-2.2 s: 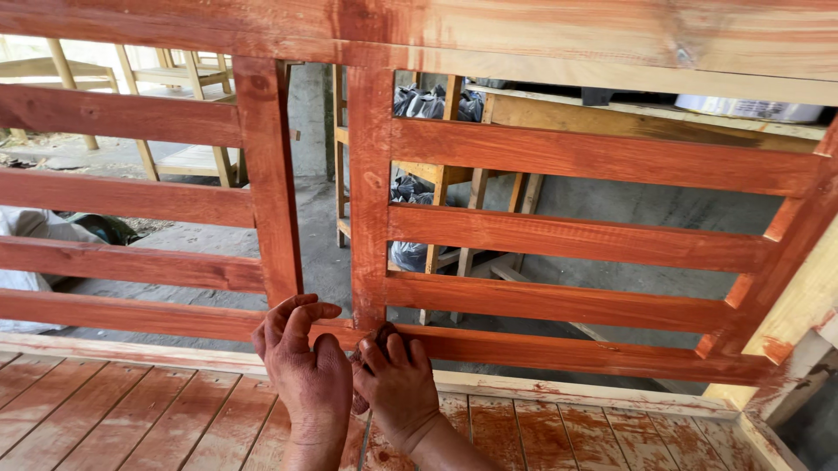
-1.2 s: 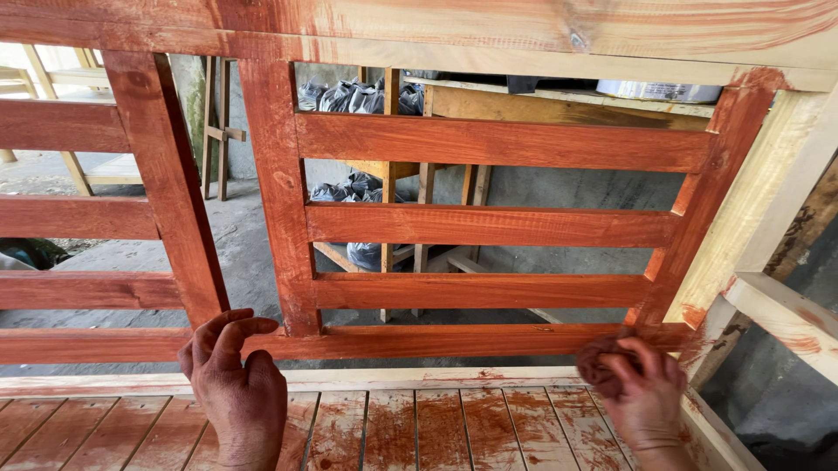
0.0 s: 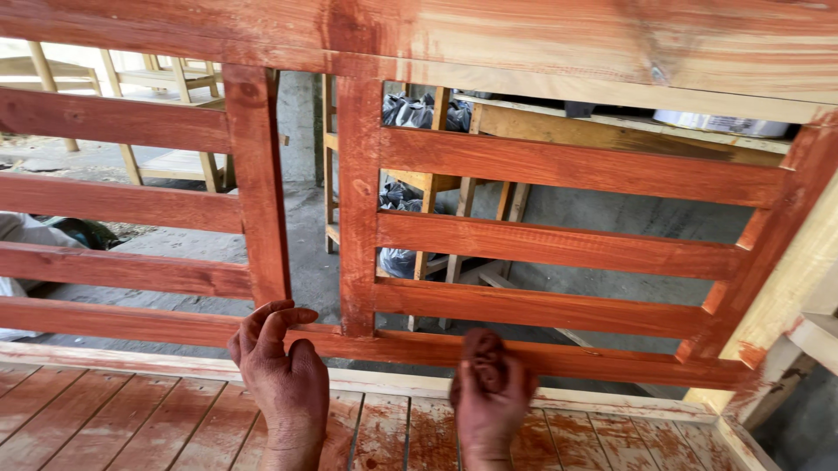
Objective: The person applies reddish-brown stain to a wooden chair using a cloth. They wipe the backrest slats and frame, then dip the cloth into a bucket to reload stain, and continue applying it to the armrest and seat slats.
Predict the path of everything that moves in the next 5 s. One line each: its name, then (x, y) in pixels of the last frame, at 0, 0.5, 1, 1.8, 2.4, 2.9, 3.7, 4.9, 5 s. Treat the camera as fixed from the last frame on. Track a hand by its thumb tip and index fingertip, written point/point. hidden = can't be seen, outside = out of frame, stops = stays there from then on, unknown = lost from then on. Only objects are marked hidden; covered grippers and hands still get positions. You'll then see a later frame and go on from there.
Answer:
reddish-brown stained cloth: (482, 360) (341, 315) (354, 297) (336, 112) (371, 273) (373, 328) (369, 321) (418, 364) (401, 356)
left hand: (299, 351)/(313, 319) (288, 349)/(298, 315) (330, 313)/(333, 292) (325, 256)/(324, 231) (320, 280)/(327, 256) (315, 289)/(319, 265) (322, 301)/(330, 279) (309, 304)/(315, 280) (312, 301)/(318, 277)
right hand: (459, 364)/(487, 358) (354, 350)/(340, 318) (336, 338)/(337, 318) (371, 133)/(340, 102) (356, 321)/(352, 288) (359, 369)/(362, 345) (333, 358)/(342, 333) (409, 402)/(409, 384) (387, 395)/(388, 374)

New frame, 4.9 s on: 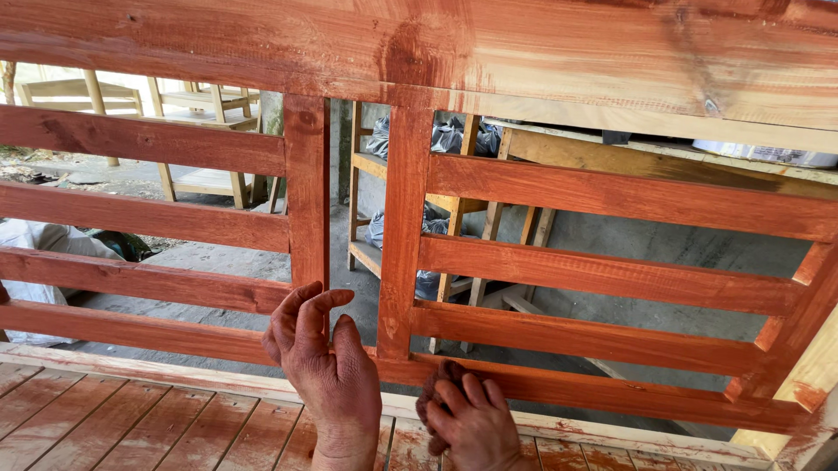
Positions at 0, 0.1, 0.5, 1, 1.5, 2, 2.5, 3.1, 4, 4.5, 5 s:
reddish-brown stained cloth: (443, 389) (426, 379) (403, 375) (533, 406) (692, 434) (776, 404) (780, 374) outside (716, 408) (789, 315) (548, 273)
left hand: (343, 323)/(349, 299) (347, 320)/(353, 297) (351, 319)/(359, 297) (370, 330)/(379, 308) (415, 329)/(424, 310) (407, 324)/(417, 307) (412, 328)/(420, 307) (456, 320)/(463, 299) (589, 308)/(597, 282) (604, 340)/(589, 281) (479, 309)/(462, 270)
right hand: (433, 428)/(433, 409) (411, 419)/(412, 397) (386, 415)/(391, 391) (536, 451)/(527, 413) outside/(677, 430) (753, 423)/(788, 405) (768, 377)/(796, 365) outside (706, 413)/(732, 403) outside (542, 276)/(541, 270)

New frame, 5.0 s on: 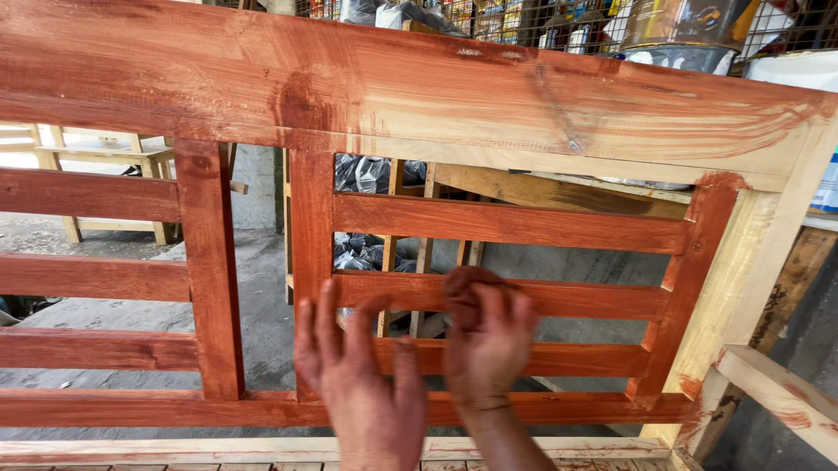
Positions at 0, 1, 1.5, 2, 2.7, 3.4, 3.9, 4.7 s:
reddish-brown stained cloth: (469, 296) (333, 221) (572, 233) (667, 247) (582, 366) (382, 374) (638, 412) outside
left hand: (404, 338)/(384, 300) (356, 326)/(334, 291) (394, 327)/(383, 295) (435, 331)/(429, 293) (494, 361)/(491, 318) (391, 373)/(382, 338) outside/(649, 377) (694, 421)/(703, 412)
right hand: (464, 299)/(462, 293) (334, 254)/(330, 214) (565, 249)/(578, 222) (684, 245)/(699, 244) (599, 369)/(606, 353) (402, 363)/(392, 355) (663, 399)/(634, 379) (749, 410)/(719, 410)

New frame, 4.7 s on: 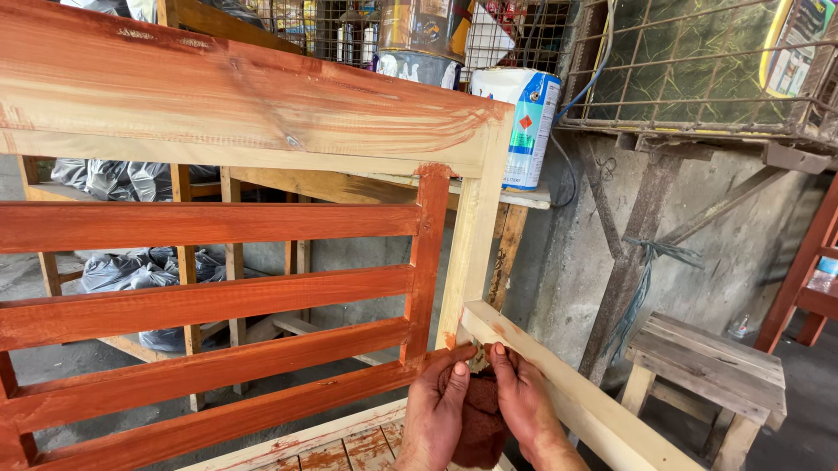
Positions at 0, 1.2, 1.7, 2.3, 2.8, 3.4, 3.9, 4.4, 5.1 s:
reddish-brown stained cloth: (479, 416) (460, 408) (470, 232) (456, 293) (452, 293) (442, 337) (444, 303) (464, 201) (464, 236)
left hand: (462, 364)/(472, 354) (441, 372)/(441, 362) (514, 252)/(469, 218) (473, 289)/(446, 279) (468, 298)/(449, 288) (454, 340)/(441, 333) (469, 302)/(448, 292) (494, 206)/(471, 199) (481, 256)/(469, 233)
right hand: (500, 344)/(487, 349) (490, 328)/(496, 326) (500, 331)/(506, 344) (493, 332)/(504, 354) (493, 330)/(502, 351) (494, 325)/(500, 343) (501, 321)/(498, 343) (499, 323)/(496, 345) (510, 318)/(500, 334)

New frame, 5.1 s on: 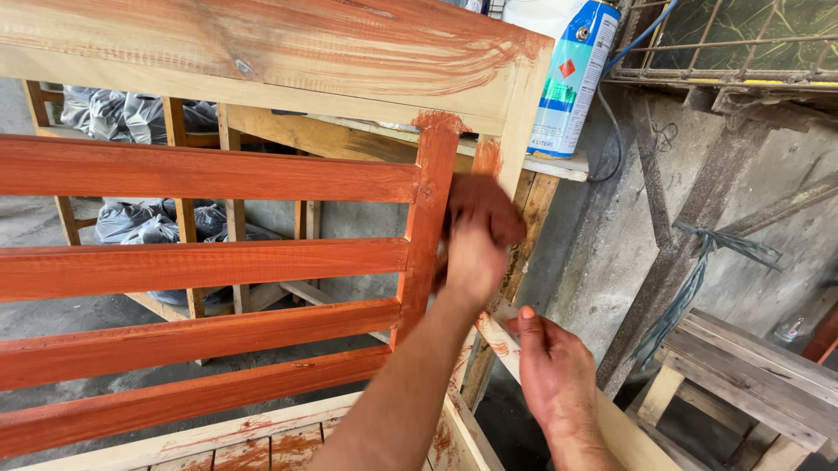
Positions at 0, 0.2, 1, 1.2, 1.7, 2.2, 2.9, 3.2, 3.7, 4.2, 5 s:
reddish-brown stained cloth: (482, 209) (467, 242) (465, 240) (494, 153) (462, 313) (461, 332) (476, 315) (486, 343) (466, 297) (484, 316) (540, 371)
left hand: (499, 234)/(487, 206) (492, 249)/(491, 235) (500, 234)/(483, 225) (536, 163)/(505, 141) (478, 271)/(479, 275) (466, 307)/(473, 293) (503, 307)/(485, 291) (516, 346)/(506, 325) (494, 287)/(484, 275) (516, 316)/(489, 290) (549, 368)/(555, 339)
right hand: (524, 308)/(512, 323) (523, 309)/(514, 317) (507, 304)/(500, 320) (511, 303)/(502, 319) (516, 299)/(504, 320) (518, 300)/(505, 319) (540, 292)/(519, 303) (534, 291)/(513, 300) (555, 288)/(523, 291) (601, 308)/(556, 306) (793, 424)/(713, 418)

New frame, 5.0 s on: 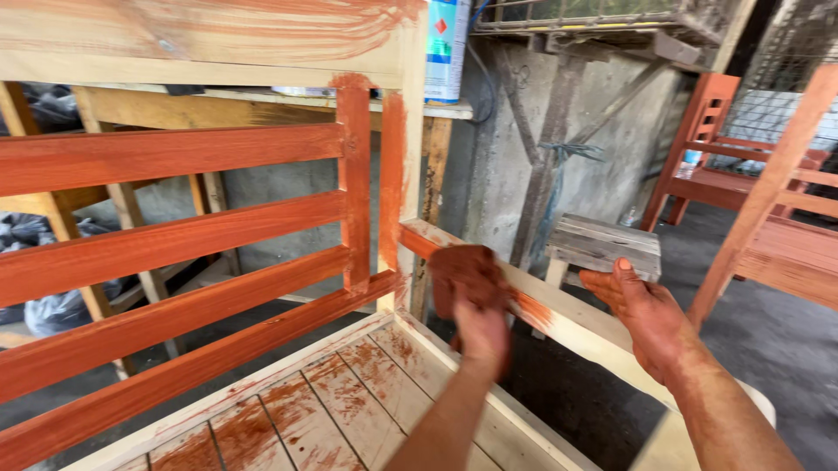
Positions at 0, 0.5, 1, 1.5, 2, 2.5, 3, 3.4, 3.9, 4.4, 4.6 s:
reddish-brown stained cloth: (467, 281) (543, 336) (513, 330) (450, 274) (511, 313) (596, 385) (514, 335) (526, 345) (673, 436) (574, 398) (674, 448)
left hand: (474, 276)/(473, 255) (556, 340)/(543, 301) (498, 325)/(480, 301) (472, 281)/(446, 258) (506, 321)/(504, 298) (604, 395)/(597, 362) (517, 329)/(496, 303) (541, 376)/(556, 353) outside (599, 437)/(614, 424) outside
right hand: (625, 259)/(584, 275) (627, 266)/(582, 281) (623, 266)/(582, 283) (633, 264)/(587, 284) (642, 264)/(588, 284) (657, 259)/(588, 275) (663, 257)/(587, 271) (663, 264)/(594, 287) (718, 272)/(633, 293) (729, 270)/(633, 292) (715, 270)/(629, 296)

